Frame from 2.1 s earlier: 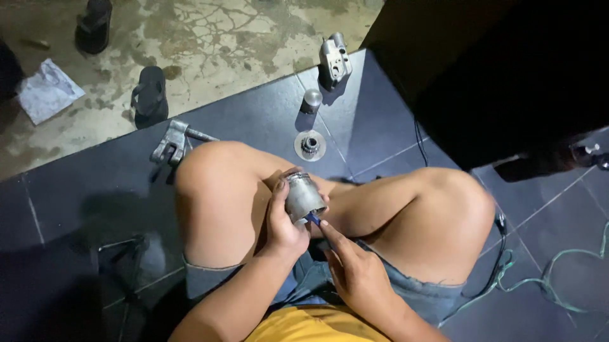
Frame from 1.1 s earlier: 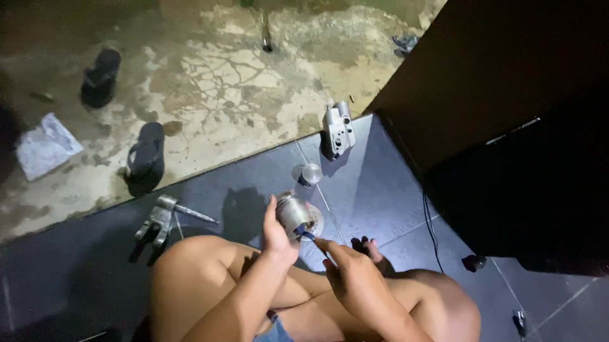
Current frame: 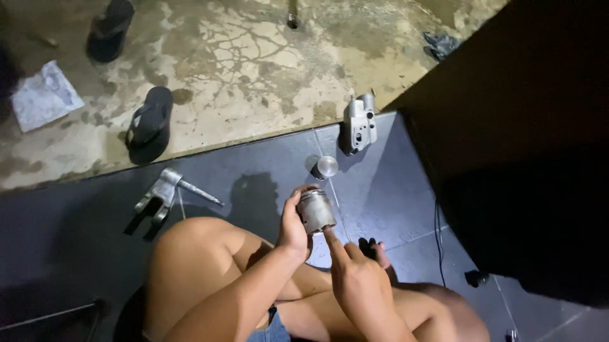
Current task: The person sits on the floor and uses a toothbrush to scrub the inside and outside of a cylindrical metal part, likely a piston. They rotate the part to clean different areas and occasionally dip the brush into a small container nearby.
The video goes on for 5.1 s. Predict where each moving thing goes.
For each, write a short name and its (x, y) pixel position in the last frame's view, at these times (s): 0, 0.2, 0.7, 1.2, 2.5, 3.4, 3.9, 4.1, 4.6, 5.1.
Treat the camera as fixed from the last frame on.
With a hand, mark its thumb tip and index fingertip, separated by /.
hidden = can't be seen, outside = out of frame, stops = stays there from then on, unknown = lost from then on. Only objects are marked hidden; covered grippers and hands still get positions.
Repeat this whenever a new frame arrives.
large silver piston with side ports: (316, 211) (306, 205) (316, 209) (322, 217) (316, 206) (317, 201) (312, 199) (312, 198) (309, 192) (303, 192)
blue-handled brush: (325, 236) (322, 236) (329, 235) (333, 247) (338, 244) (340, 241) (336, 241) (337, 233) stops
left hand: (296, 193)/(316, 189) (284, 187)/(304, 177) (300, 191)/(316, 184) (308, 198)/(322, 191) (297, 190)/(316, 179) (303, 187)/(309, 169) (293, 185)/(301, 174) (294, 184)/(311, 185) (294, 183)/(311, 181) (279, 179)/(302, 168)
right hand: (338, 266)/(329, 232) (344, 274)/(334, 239) (344, 277)/(338, 238) (349, 288)/(336, 253) (342, 261)/(334, 238) (341, 255)/(335, 237) (339, 249)/(335, 232) (339, 247)/(335, 234) (337, 249)/(336, 230) (336, 247)/(336, 226)

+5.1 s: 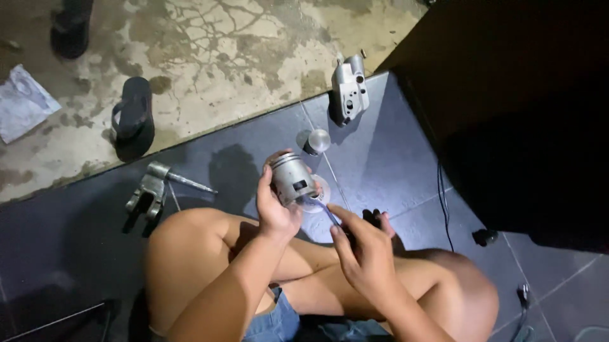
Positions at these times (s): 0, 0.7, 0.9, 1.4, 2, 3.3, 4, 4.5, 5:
large silver piston with side ports: (292, 178) (302, 188) (300, 186) (309, 190) (305, 193) (314, 191) (316, 198) (318, 198) (311, 195)
blue-handled brush: (329, 215) (319, 214) (318, 214) hidden hidden (325, 212) (324, 217) (326, 222) (328, 232)
left hand: (265, 166)/(289, 153) (277, 174)/(298, 165) (275, 172)/(296, 162) (285, 177)/(301, 164) (297, 182)/(296, 166) (296, 179)/(307, 170) (301, 183)/(310, 181) (296, 182)/(314, 178) (289, 181)/(308, 172)
right hand: (330, 229)/(328, 208) (334, 246)/(324, 218) (339, 244)/(327, 214) (333, 234)/(326, 214) (326, 232)/(320, 210) (335, 240)/(331, 214) (341, 250)/(329, 220) (349, 257)/(333, 231) (353, 271)/(336, 237)

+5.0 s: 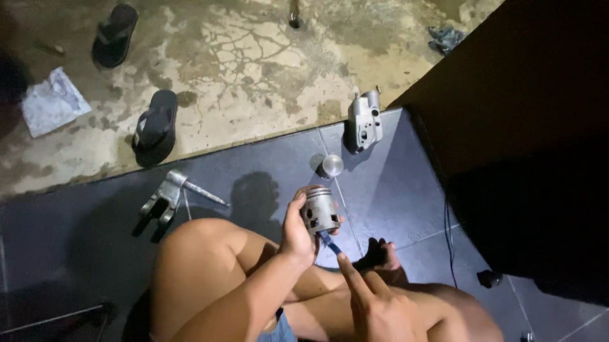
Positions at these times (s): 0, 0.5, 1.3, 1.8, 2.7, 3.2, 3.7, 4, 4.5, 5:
large silver piston with side ports: (322, 211) (322, 211) (322, 207) (320, 201) (302, 190) (315, 210) (305, 201) (316, 209) (317, 204) (310, 193)
blue-handled brush: (336, 250) (333, 251) (336, 236) (335, 246) (343, 245) (348, 247) (338, 250) (344, 241) (351, 239) (372, 235)
left hand: (301, 196)/(320, 189) (304, 195)/(320, 189) (303, 193)/(320, 186) (303, 193)/(315, 179) (285, 183)/(295, 168) (293, 190)/(311, 185) (279, 180)/(303, 176) (292, 188)/(313, 183) (291, 184)/(314, 180) (287, 179)/(299, 168)
right hand: (358, 292)/(343, 256) (357, 289)/(339, 253) (360, 271)/(348, 235) (346, 270)/(337, 238) (361, 264)/(351, 235) (352, 261)/(349, 239) (346, 267)/(342, 244) (349, 254)/(342, 236) (358, 253)/(347, 238) (381, 257)/(374, 244)

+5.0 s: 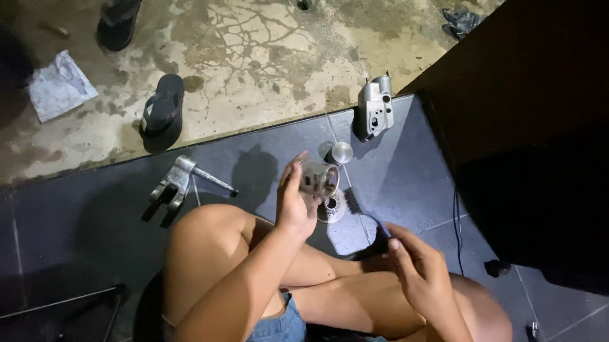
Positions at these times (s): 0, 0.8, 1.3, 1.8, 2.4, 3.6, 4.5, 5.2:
large silver piston with side ports: (317, 179) (327, 185) (322, 181) (329, 191) (339, 196) (338, 207) stops
blue-handled brush: (379, 223) (361, 224) (383, 216) (372, 219) (374, 216) (374, 226) stops
left hand: (294, 164)/(306, 153) (327, 184)/(318, 170) (296, 168)/(317, 168) (301, 170)/(331, 172) (327, 179)/(348, 179) (338, 199)/(354, 182) (337, 195)/(351, 193) (338, 198)/(355, 191)
right hand: (388, 245)/(380, 232) (380, 255)/(377, 228) (392, 234)/(387, 219) (373, 234)/(370, 223) (383, 227)/(377, 218) (392, 232)/(390, 218) (393, 232)/(392, 219) (388, 240)/(383, 224)

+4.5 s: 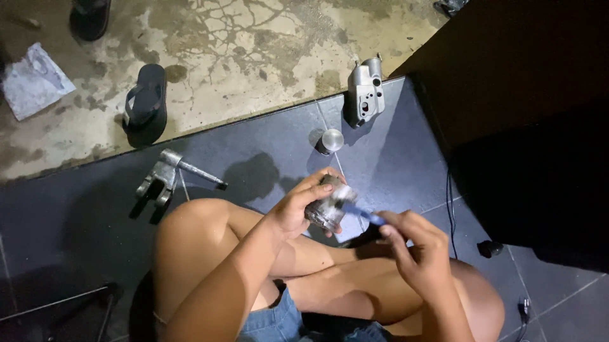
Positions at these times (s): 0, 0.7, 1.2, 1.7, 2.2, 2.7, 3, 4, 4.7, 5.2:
blue-handled brush: (371, 218) (370, 220) (365, 224) (363, 228) (368, 227) (372, 215) (370, 224) (372, 222) (368, 220) (361, 220)
left hand: (329, 187)/(343, 184) (329, 190)/(347, 182) (328, 189)/(348, 181) (329, 188)/(348, 176) (330, 190)/(351, 173) (329, 180)/(344, 162) (332, 187)/(344, 161) (326, 187)/(341, 162) (321, 181)/(339, 161) (310, 176)/(331, 156)
right hand: (386, 223)/(385, 210) (382, 231)/(376, 214) (376, 237)/(370, 221) (382, 233)/(376, 217) (386, 230)/(382, 215) (386, 226)/(382, 214) (380, 233)/(375, 219) (385, 226)/(379, 215) (377, 226)/(368, 220) (365, 224)/(362, 220)

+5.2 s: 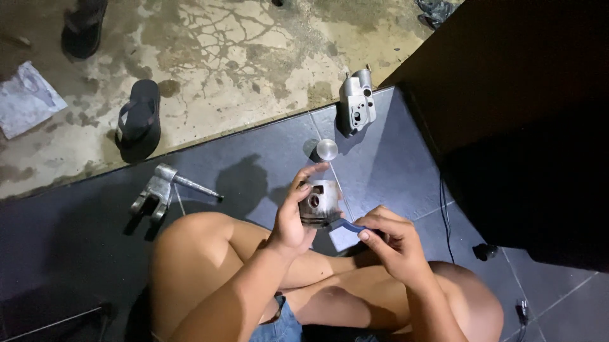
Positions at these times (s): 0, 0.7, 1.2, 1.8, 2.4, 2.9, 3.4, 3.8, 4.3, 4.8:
large silver piston with side ports: (319, 203) (312, 202) (309, 199) (312, 200) (319, 205) (320, 205) (333, 213) (334, 215) (329, 209) (329, 214)
blue-handled brush: (356, 228) (351, 233) (349, 235) (352, 234) (363, 229) (363, 229) (357, 231) (365, 233) (364, 228) (376, 228)
left hand: (305, 186)/(325, 166) (296, 193)/(311, 160) (302, 193)/(305, 160) (311, 194)/(312, 161) (320, 189)/(325, 166) (311, 184)/(325, 161) (327, 193)/(346, 176) (338, 209)/(344, 194) (323, 191)/(333, 184) (321, 196)/(338, 170)
right hand: (360, 232)/(357, 228) (357, 239)/(355, 233) (360, 238)/(360, 230) (368, 238)/(373, 234) (373, 231)/(372, 228) (372, 234)/(367, 228) (371, 230)/(366, 222) (373, 235)/(372, 222) (379, 231)/(380, 218) (382, 234)/(382, 222)

